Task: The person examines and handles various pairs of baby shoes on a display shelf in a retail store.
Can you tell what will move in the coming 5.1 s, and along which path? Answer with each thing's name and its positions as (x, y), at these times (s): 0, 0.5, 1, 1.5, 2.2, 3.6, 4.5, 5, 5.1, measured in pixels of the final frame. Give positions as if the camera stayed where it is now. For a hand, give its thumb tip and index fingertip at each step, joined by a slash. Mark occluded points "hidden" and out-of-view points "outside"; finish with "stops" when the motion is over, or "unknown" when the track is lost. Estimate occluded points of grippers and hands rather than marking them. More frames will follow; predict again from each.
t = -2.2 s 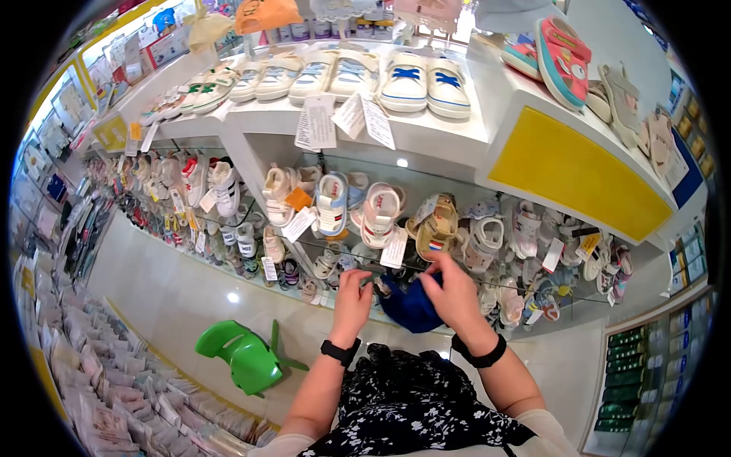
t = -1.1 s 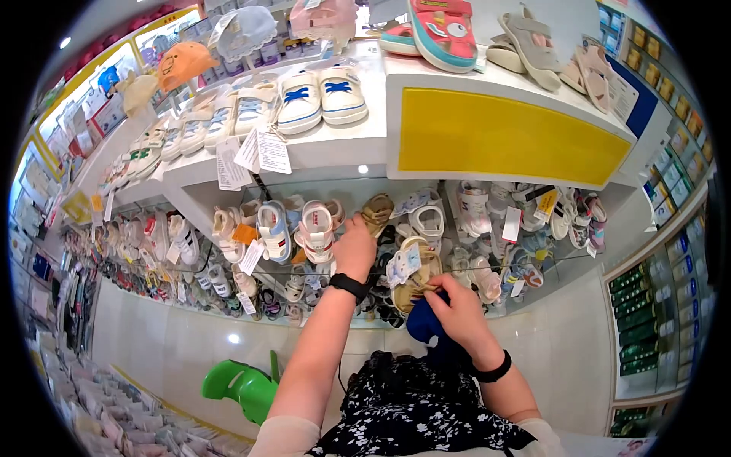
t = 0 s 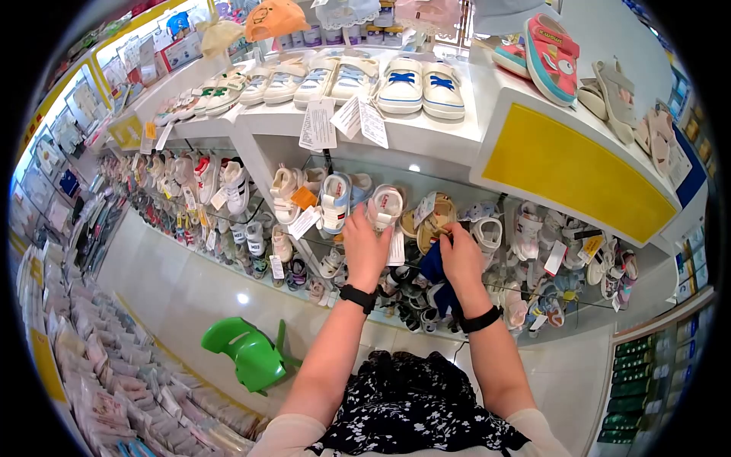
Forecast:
dark blue cloth: (437, 274) (434, 284) (493, 314) (510, 275) (508, 268) (494, 262) (537, 290) (596, 329) (609, 312)
left hand: (387, 230)/(360, 205) (385, 232)/(360, 212) (403, 293)/(403, 284) (459, 289)/(460, 278) (483, 273)/(465, 241) (477, 303)/(477, 290) (525, 297)/(527, 293) (576, 280)/(577, 277) (579, 286)/(579, 282)
right hand: (443, 236)/(447, 229) (444, 251)/(450, 232) (493, 268)/(504, 239) (508, 237)/(502, 215) (495, 229)/(487, 222) (490, 268)/(499, 256) (543, 283)/(545, 277) (605, 303)/(604, 295) (616, 281)/(620, 266)

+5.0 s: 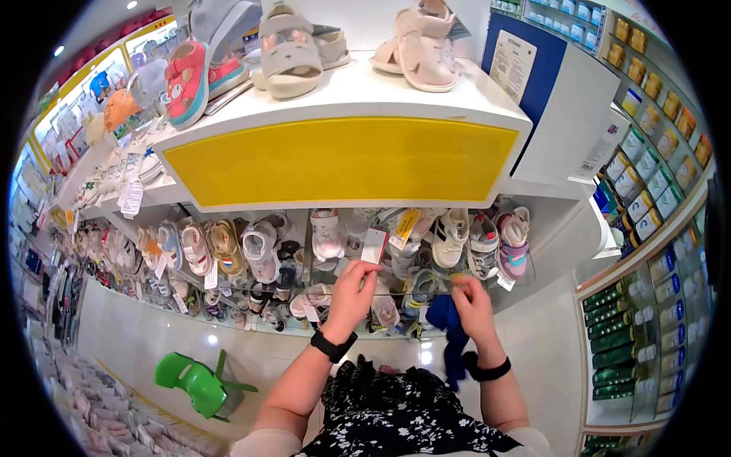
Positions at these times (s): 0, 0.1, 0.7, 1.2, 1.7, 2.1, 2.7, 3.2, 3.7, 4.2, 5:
dark blue cloth: (448, 327) (454, 304) (437, 265) (427, 322) (400, 341) (406, 344) (414, 347) (321, 315) (360, 322) (334, 304) (368, 326)
white and purple sneaker with yellow-black tag: (423, 224) (423, 224) (410, 222) (411, 274) (376, 290) (367, 316) (323, 325) (303, 348) (315, 366) (309, 356) (316, 348)
white and purple sneaker: (327, 234) (327, 234) (327, 234) (333, 248) (326, 289) (327, 294) (337, 298) (312, 307) (338, 331) (349, 347) (337, 315)
left hand: (374, 275)/(378, 270) (384, 280)/(387, 275) (331, 241)/(330, 234) (335, 228)/(327, 213) (344, 313)/(327, 302) (343, 331)/(337, 305) (300, 316)/(316, 306) (278, 317)/(309, 308) (297, 341)/(319, 328) (305, 333)/(324, 324) (293, 326)/(315, 314)
right hand: (453, 292)/(454, 281) (455, 262)/(465, 240) (427, 214)/(434, 203) (425, 305)/(427, 288) (392, 325)/(386, 312) (373, 357)/(366, 348) (427, 313)/(424, 317) (323, 340)/(317, 311) (349, 302)/(349, 296) (326, 315)/(333, 292) (363, 321)/(370, 307)

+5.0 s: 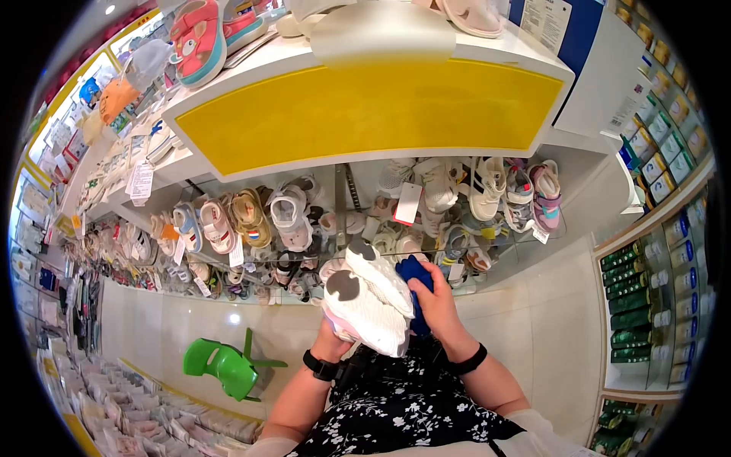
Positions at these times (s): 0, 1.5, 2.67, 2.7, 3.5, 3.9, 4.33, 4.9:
dark blue cloth: (415, 286) (363, 221) (425, 270) (426, 270) (440, 262) (457, 255) (432, 231) (426, 248)
white and purple sneaker with yellow-black tag: (363, 315) (295, 340) (311, 329) (312, 329) (332, 321) (328, 324) (326, 331) (324, 332)
white and purple sneaker: (380, 278) (293, 305) (311, 300) (312, 301) (337, 294) (329, 297) (325, 305) (326, 306)
left hand: (336, 294)/(357, 279) (266, 342)/(276, 322) (287, 327)/(295, 311) (287, 327)/(296, 312) (311, 323)/(315, 306) (307, 325)/(311, 308) (304, 330)/(308, 314) (305, 331)/(308, 314)
right hand: (409, 281)/(414, 266) (345, 197)/(344, 182) (443, 254)/(435, 226) (445, 251)/(437, 224) (464, 249)/(457, 227) (449, 225)/(446, 201) (407, 173)/(413, 152) (406, 184)/(406, 165)

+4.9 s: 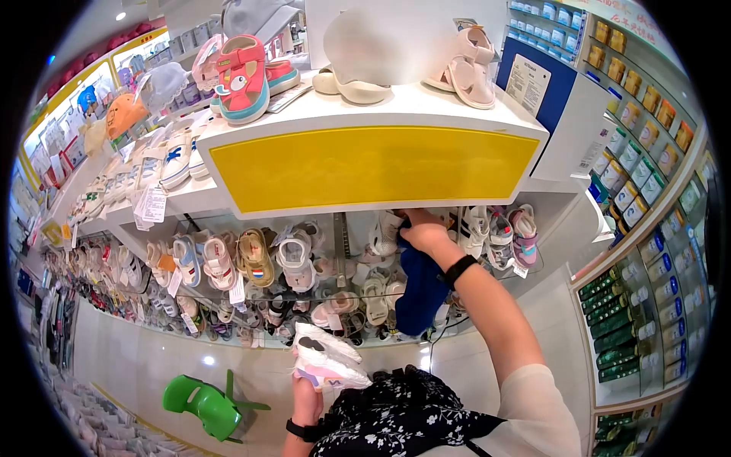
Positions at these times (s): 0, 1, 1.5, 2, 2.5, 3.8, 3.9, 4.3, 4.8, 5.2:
dark blue cloth: (420, 288) (526, 271) (511, 255) (486, 256) (433, 279) (433, 292) (443, 299) (463, 327) (418, 298) (422, 305)
white and purple sneaker with yellow-black tag: (329, 366) (371, 347) (369, 343) (351, 340) (331, 343) (395, 301) (404, 292) (403, 262) (411, 251) (409, 270)
white and purple sneaker: (330, 342) (369, 324) (361, 320) (347, 320) (334, 321) (376, 263) (385, 255) (386, 232) (380, 232) (374, 242)
white and green sneaker with red-edged tag: hidden (510, 224) (525, 224) (539, 223) stops
left hand: (311, 365)/(313, 349) (347, 343)/(352, 331) (344, 347)/(346, 333) (329, 344)/(330, 330) (307, 347)/(316, 334) (376, 300)/(377, 283) (385, 284)/(384, 272) (391, 246)/(383, 238) (402, 255)/(383, 237) (360, 268)/(353, 254)
right hand: (403, 231)/(402, 214) (530, 226)/(528, 212) (521, 207)/(525, 188) (488, 250)/(487, 236) (430, 269)/(422, 244) (447, 297)/(424, 281) (465, 303)/(448, 291) (467, 307)/(457, 300) (415, 283)/(414, 254) (413, 281)/(414, 267)

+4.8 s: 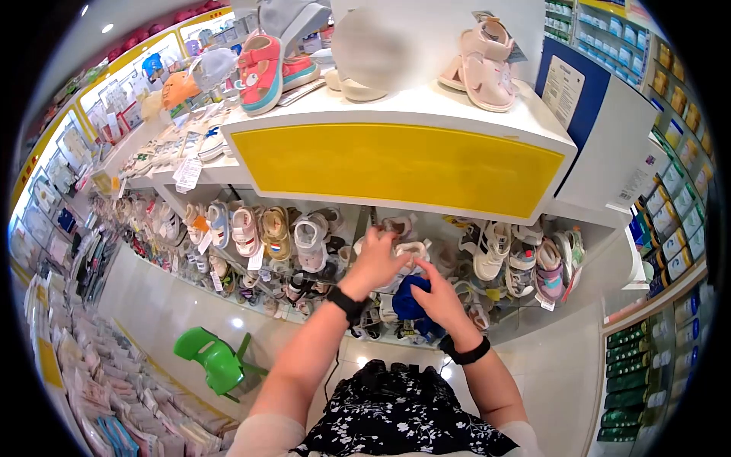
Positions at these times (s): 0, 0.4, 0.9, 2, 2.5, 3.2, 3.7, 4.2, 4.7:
dark blue cloth: (412, 304) (415, 312) (450, 323) (411, 283) (401, 287) (388, 320) (382, 290) stops
white and purple sneaker with yellow-black tag: (409, 255) (407, 270) (433, 277) (384, 225) (371, 225) (344, 238) stops
white and purple sneaker: (391, 230) (385, 238) (393, 233) (311, 295) (354, 295) (379, 260) (366, 241) stops
left hand: (407, 257)/(394, 235) (363, 261)/(359, 246) (379, 254)/(370, 230) (317, 328)/(286, 303) (346, 329)/(321, 297) (378, 315)/(354, 278) (356, 337)/(349, 318) (362, 339)/(360, 323) unknown
right hand: (413, 288)/(420, 258) (412, 286)/(417, 272) (447, 303)/(449, 287) (384, 238)/(393, 225) (387, 240)/(391, 224) (380, 283)/(378, 264) (372, 256)/(367, 242) (372, 258)/(369, 244) (372, 260)/(368, 233)

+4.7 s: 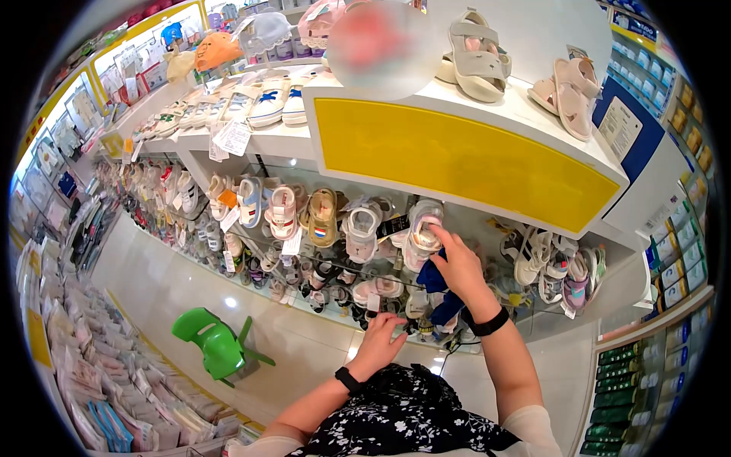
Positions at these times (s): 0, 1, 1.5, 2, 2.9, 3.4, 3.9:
dark blue cloth: (440, 288) (470, 298) (564, 342) (586, 313) (596, 340) (528, 368) (493, 348)
white and green sneaker with red-edged tag: (594, 270) (594, 270) (594, 270) (598, 265) (601, 302) (501, 312) (467, 309)
right hand: (435, 256)/(434, 229) (486, 282)/(482, 274) (583, 310)/(589, 300) (603, 281)/(610, 262) (601, 321)/(610, 318) (553, 340)/(552, 329) (487, 321)/(492, 292)

